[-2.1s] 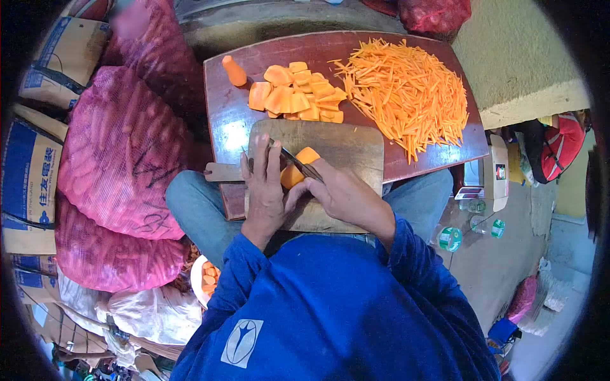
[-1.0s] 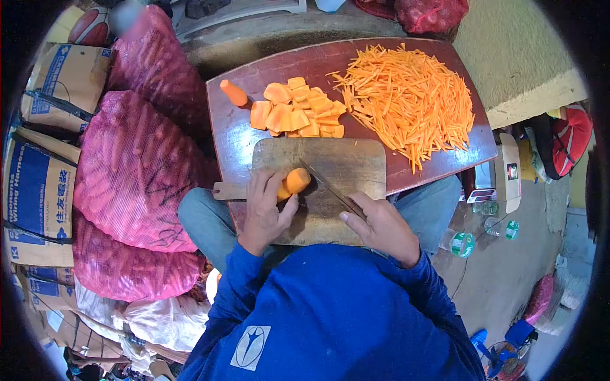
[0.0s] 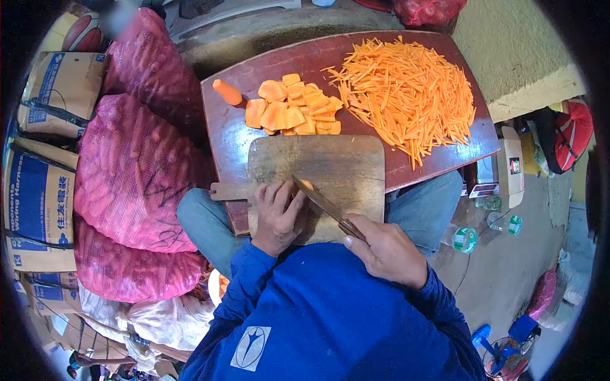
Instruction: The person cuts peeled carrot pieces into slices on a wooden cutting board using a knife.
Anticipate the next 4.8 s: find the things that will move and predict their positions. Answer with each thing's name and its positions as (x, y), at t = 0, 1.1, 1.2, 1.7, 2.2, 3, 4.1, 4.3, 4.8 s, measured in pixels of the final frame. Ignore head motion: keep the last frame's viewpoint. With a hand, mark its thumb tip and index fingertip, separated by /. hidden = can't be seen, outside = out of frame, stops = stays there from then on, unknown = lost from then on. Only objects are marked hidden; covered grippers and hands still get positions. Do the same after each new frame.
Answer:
kitchen knife: (326, 207) (321, 204) (321, 204) (314, 195) (304, 190) (310, 198) (297, 184) (312, 181) (304, 196)
right hand: (346, 242)/(349, 222) (342, 239)/(344, 220) (340, 236)/(342, 217) (329, 224)/(335, 211) (323, 219)/(325, 203) (325, 227)/(329, 210) (316, 208)/(321, 196) (329, 209)/(332, 195) (322, 224)/(328, 211)

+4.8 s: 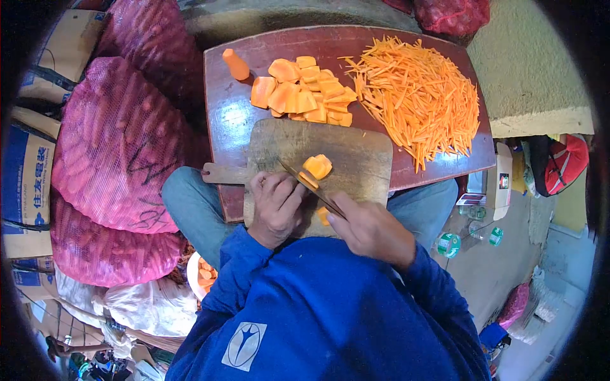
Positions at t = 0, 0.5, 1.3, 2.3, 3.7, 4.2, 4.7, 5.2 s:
kitchen knife: (313, 189) (318, 195) (314, 194) (304, 184) (326, 159) (346, 179) (364, 175) (379, 201)
left hand: (301, 203)/(304, 183) (298, 203)/(302, 184) (298, 207)/(300, 186) (298, 210)/(299, 189) (325, 215)/(326, 201) (324, 206)/(333, 190) (321, 205)/(329, 196) (315, 186)/(323, 171)
right hand: (330, 220)/(336, 206) (340, 228)/(342, 211) (334, 226)/(337, 208) (323, 212)/(319, 192) (345, 196)/(336, 191) (360, 212)/(358, 206) (374, 209)/(371, 204) (390, 235)/(389, 224)

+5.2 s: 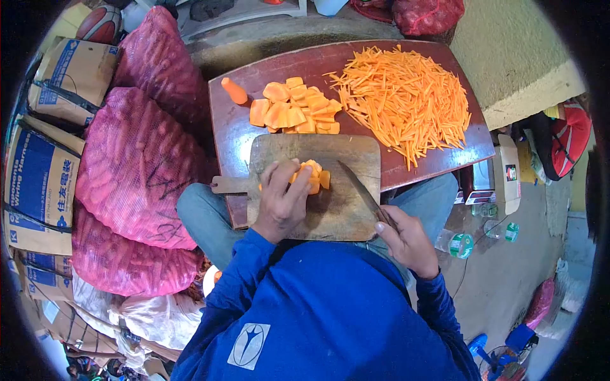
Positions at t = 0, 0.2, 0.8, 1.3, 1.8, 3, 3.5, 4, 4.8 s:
kitchen knife: (364, 194) (362, 211) (316, 156) (346, 136) (324, 192) (299, 182) (300, 184) (313, 198) (296, 188)
peeled carrot chunk: (262, 186) (261, 183) (256, 176) (273, 181) (280, 175) (285, 181) (284, 182) (281, 182) (278, 184)
bunch of carrot slices: (313, 176) (309, 177) (299, 144) hidden hidden hidden hidden hidden hidden
left hand: (305, 187)/(309, 171) (293, 190)/(291, 171) (269, 188)/(263, 170) (285, 195)/(279, 174) (290, 190)/(281, 172) (299, 207)/(300, 187) (299, 212)/(300, 189) (296, 219)/(299, 191) (296, 213)/(296, 190)
right hand: (378, 225)/(378, 216) (377, 238)/(378, 225) (342, 166)/(335, 152) (361, 167)/(358, 159) (339, 218)/(337, 197) (319, 208)/(316, 193) (316, 206)/(315, 192) (331, 226)/(329, 207) (314, 211)/(311, 195)

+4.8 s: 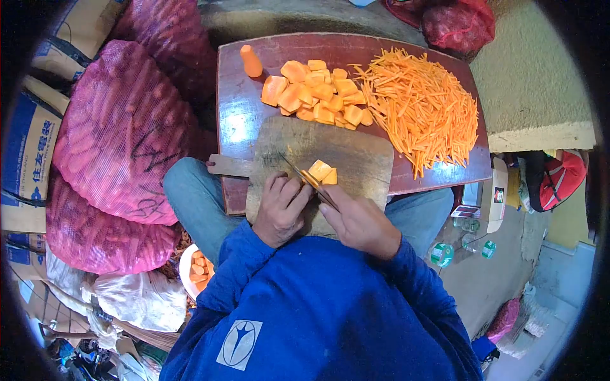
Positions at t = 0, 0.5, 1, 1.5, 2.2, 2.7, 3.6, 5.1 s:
kitchen knife: (310, 183) (319, 194) (322, 197) (323, 200) (317, 197) (317, 172) (345, 176) (344, 132)
peeled carrot chunk: (305, 181) (306, 182) (305, 184) (303, 184) hidden hidden hidden (315, 195)
bunch of carrot slices: (323, 172) (323, 172) (323, 172) (323, 172) (323, 172) (311, 166) (325, 165) (333, 110)
left hand: (302, 208)/(310, 185) (302, 212)/(310, 188) (301, 209)/(307, 187) (299, 207)/(302, 187) (296, 207)/(301, 188) (296, 202)/(302, 187) (299, 168)/(300, 147) (305, 202)/(311, 192)
right hand: (326, 210)/(325, 192) (335, 225)/(334, 206) (339, 230)/(335, 207) (342, 232)/(340, 211) (333, 228)/(334, 212) (337, 205)/(334, 195) (361, 209)/(356, 194) (363, 154)/(357, 142)

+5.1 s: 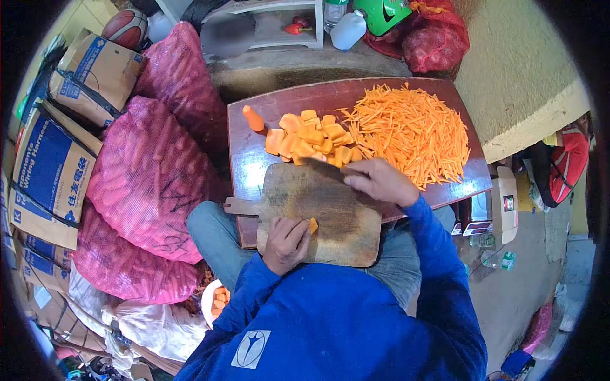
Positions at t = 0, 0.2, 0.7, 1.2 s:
kitchen knife: (330, 170) (331, 161) (325, 223) (326, 223)
peeled carrot chunk: (312, 226) (308, 228) (290, 217) (298, 218)
left hand: (305, 233)/(308, 223) (306, 233)/(307, 222) (295, 227)/(291, 216) (298, 223)/(298, 202)
right hand: (347, 186)/(343, 176) (346, 180)/(346, 169) (343, 245)/(342, 234) (342, 243)/(342, 231)

